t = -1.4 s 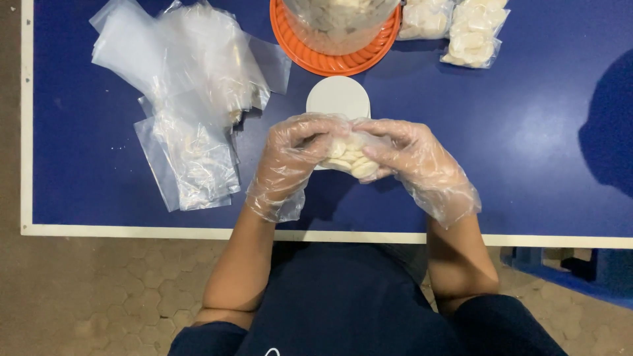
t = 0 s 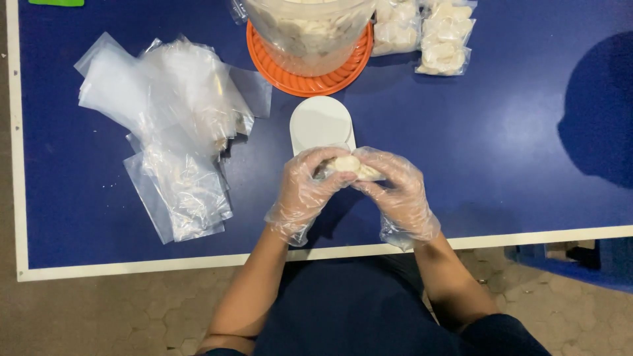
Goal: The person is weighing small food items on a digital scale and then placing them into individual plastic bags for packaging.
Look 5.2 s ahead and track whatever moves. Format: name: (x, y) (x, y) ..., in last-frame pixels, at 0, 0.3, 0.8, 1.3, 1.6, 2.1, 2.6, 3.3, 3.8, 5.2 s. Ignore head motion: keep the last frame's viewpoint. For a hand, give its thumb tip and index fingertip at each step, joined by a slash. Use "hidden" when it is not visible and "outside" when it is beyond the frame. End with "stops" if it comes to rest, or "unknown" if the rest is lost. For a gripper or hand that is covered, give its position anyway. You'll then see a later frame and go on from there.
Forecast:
small filled bag of white chips: (352, 167) (359, 149) (395, 68) (386, 63) stops
clear plastic bag: (186, 183) (186, 183) (186, 183) (186, 183) (183, 175) (176, 173) (187, 119) (273, 43) (279, 52) (297, 84)
left hand: (360, 176)/(346, 151) (341, 154)/(334, 141) (193, 166)/(192, 158) (188, 185)/(154, 180) (179, 184)/(169, 184) (169, 184)/(169, 188) (192, 147)/(171, 156) (278, 60)/(269, 54) (271, 75)/(252, 69) (291, 121)/(272, 114)
right hand: (346, 185)/(359, 159) (359, 158)/(372, 131) (405, 63)/(420, 46) (403, 56)/(406, 39) (441, 65)/(460, 52) (436, 72)/(467, 53) (385, 90)/(386, 80) (386, 92)/(385, 84) (394, 87)/(395, 75) (324, 86)/(324, 77)

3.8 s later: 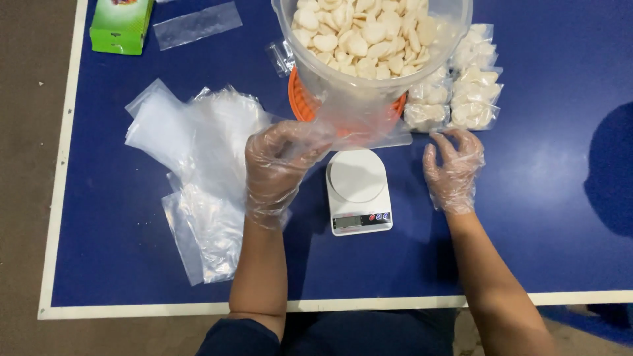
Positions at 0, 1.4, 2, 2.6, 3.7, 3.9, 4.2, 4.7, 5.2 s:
clear plastic bag: (351, 124) (373, 157) (345, 228) (349, 275) (343, 282) (357, 275) (372, 259) (385, 161) (365, 167)
left hand: (335, 140)/(320, 134) (356, 185)/(339, 178) (331, 179)/(382, 145) (348, 216)/(336, 196) (380, 192)/(376, 212) (376, 187)/(372, 210) (368, 180)/(374, 196) (355, 186)/(361, 151) (336, 167)/(344, 155)
right hand: (431, 143)/(433, 133) (401, 161)/(404, 155) (382, 180)/(373, 194) (393, 184)/(397, 207) (379, 275)/(372, 264) (370, 269)/(371, 253) (364, 245)/(372, 227) (363, 183)/(373, 174) (381, 192)/(388, 183)

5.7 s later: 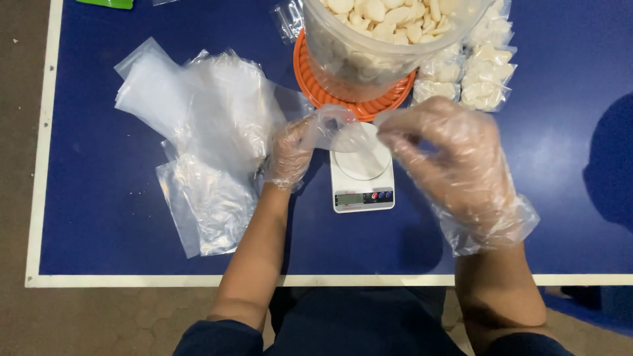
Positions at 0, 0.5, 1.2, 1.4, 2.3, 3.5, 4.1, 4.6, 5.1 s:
clear plastic bag: (346, 135) (339, 140) (340, 130) (347, 135) (333, 137) (338, 141) (336, 122) (334, 126) (323, 136)
white oval chip: hidden hidden hidden hidden hidden hidden hidden (380, 56) (355, 134)
left hand: (317, 125)/(321, 118) (329, 126)/(342, 117) (325, 133)/(329, 122) (345, 148)/(339, 121) (333, 143)/(328, 136) (333, 131)/(324, 118) (326, 137)/(320, 134) (319, 134)/(306, 125) (312, 146)/(297, 150)
right hand: (385, 133)/(383, 130) (339, 120)/(336, 81) (380, 126)/(347, 107) (353, 127)/(353, 121) (318, 134)/(313, 125) outside unknown

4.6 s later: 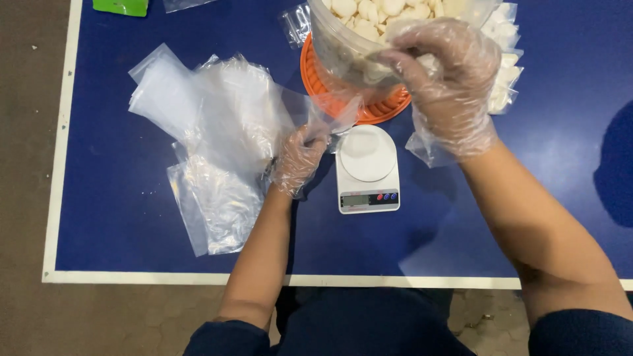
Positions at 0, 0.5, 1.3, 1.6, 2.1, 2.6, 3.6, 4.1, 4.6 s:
clear plastic bag: (338, 127) (328, 136) (331, 134) (328, 134) (335, 141) (338, 146) (335, 137) (331, 130) (329, 132)
white oval chip: (381, 57) (356, 132) (317, 146) (316, 145) (318, 145) (328, 151) hidden hidden hidden
left hand: (323, 134)/(311, 126) (317, 146)/(302, 150) (320, 143)/(301, 144) (320, 144)/(300, 145) (320, 147)/(312, 139) (345, 164)/(318, 126) (328, 144)/(320, 140) (327, 145)/(320, 146) (322, 145)/(324, 138)
right hand: (378, 48)/(401, 46) (360, 132)/(364, 120) (371, 130)/(372, 85) (355, 122)/(347, 87) (353, 165)/(346, 124) (341, 136)/(343, 127) outside unknown

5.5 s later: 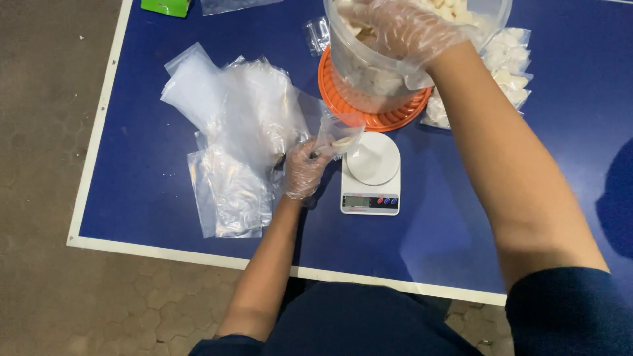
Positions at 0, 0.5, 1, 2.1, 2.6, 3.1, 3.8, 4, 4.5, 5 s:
white oval chip: hidden hidden (348, 97) (341, 139) (341, 138) hidden hidden hidden hidden hidden
white oval chip: hidden hidden hidden hidden hidden hidden (357, 129) (346, 136) hidden hidden

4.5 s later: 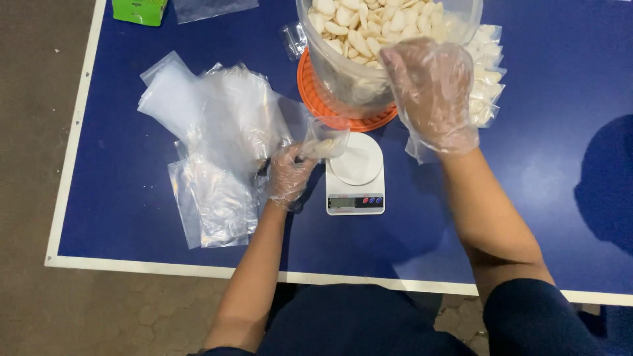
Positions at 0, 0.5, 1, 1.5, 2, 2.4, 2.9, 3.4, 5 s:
white oval chip: hidden hidden hidden hidden hidden (383, 9) (409, 65) (324, 147) hidden
right hand: (386, 49)/(391, 57) (383, 47)/(380, 32) (384, 17)/(391, 10) (391, 31)/(391, 25) (375, 47)/(370, 28) (382, 15)/outside (408, 74)/(421, 55) (362, 96)/(359, 83) (363, 55)/(366, 45)

